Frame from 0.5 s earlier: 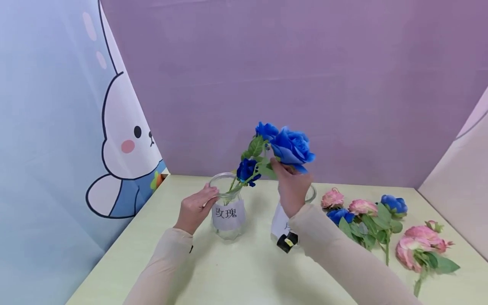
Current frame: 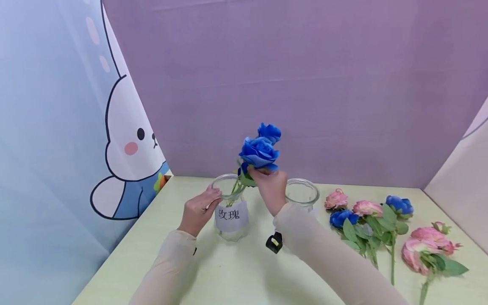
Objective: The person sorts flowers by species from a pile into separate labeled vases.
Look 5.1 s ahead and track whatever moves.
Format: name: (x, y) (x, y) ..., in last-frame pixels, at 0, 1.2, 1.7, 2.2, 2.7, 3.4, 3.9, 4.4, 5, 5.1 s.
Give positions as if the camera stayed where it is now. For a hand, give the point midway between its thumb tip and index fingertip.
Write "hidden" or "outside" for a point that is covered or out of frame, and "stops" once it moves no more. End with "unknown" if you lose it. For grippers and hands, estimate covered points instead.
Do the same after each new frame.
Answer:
blue artificial rose: (258, 158) (250, 168) stops
right hand: (251, 171) (249, 190) (308, 231) (345, 216) (349, 227) (354, 232) (348, 237) (344, 235) (344, 226) (344, 225)

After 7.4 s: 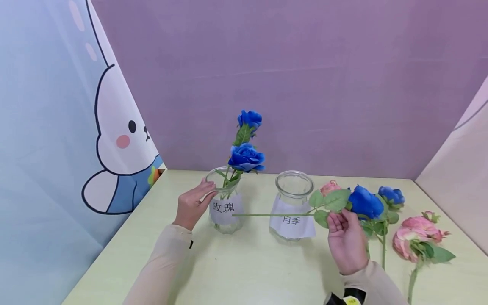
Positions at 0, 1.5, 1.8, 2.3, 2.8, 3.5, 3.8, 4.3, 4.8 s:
blue artificial rose: (343, 206) (313, 139) (286, 129) (246, 138) (230, 143) (219, 159) (224, 161) (227, 183) (239, 181)
right hand: (341, 210) (302, 144) (274, 141) (242, 158) (228, 162) (223, 171) (226, 174) (235, 194) (303, 224)

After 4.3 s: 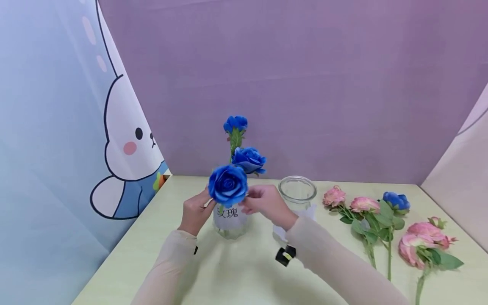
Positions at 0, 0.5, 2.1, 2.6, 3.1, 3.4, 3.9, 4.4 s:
blue artificial rose: (228, 186) (250, 172) stops
blue artificial rose: (393, 217) (393, 217) hidden hidden hidden (414, 213) (417, 223) (415, 233)
right hand: (238, 198) (306, 228) unknown

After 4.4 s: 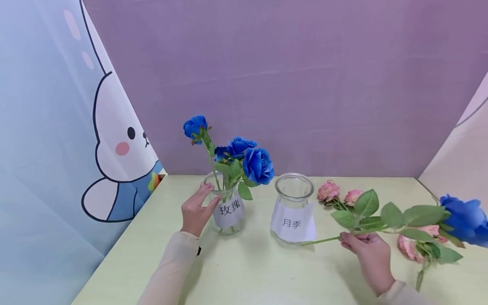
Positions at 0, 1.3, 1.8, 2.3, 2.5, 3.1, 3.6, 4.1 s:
blue artificial rose: (416, 225) (344, 246) (343, 234) (315, 184) (302, 196) (266, 150) (236, 146) (234, 152)
right hand: (342, 233) (279, 229) (274, 202) (251, 182) (241, 184) (228, 183) (219, 174) (225, 184)

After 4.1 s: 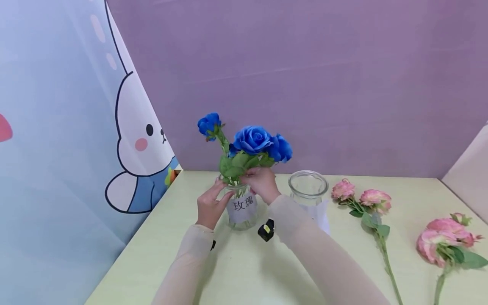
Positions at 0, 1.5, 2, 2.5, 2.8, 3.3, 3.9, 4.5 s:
pink flower stem with two blooms: (368, 211) hidden (364, 210) (358, 209) (360, 207) (364, 199) (369, 205) (375, 213)
left hand: (231, 188) (292, 196) (299, 200) stops

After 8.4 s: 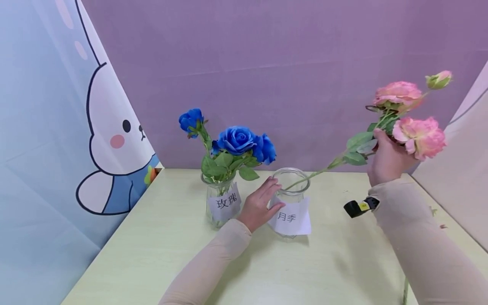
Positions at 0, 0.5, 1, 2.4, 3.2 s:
pink flower stem with two blooms: (387, 130) (375, 128) (364, 129) (318, 142) (322, 145)
right hand: (393, 124) (378, 124) (367, 127) (319, 141) (322, 160)

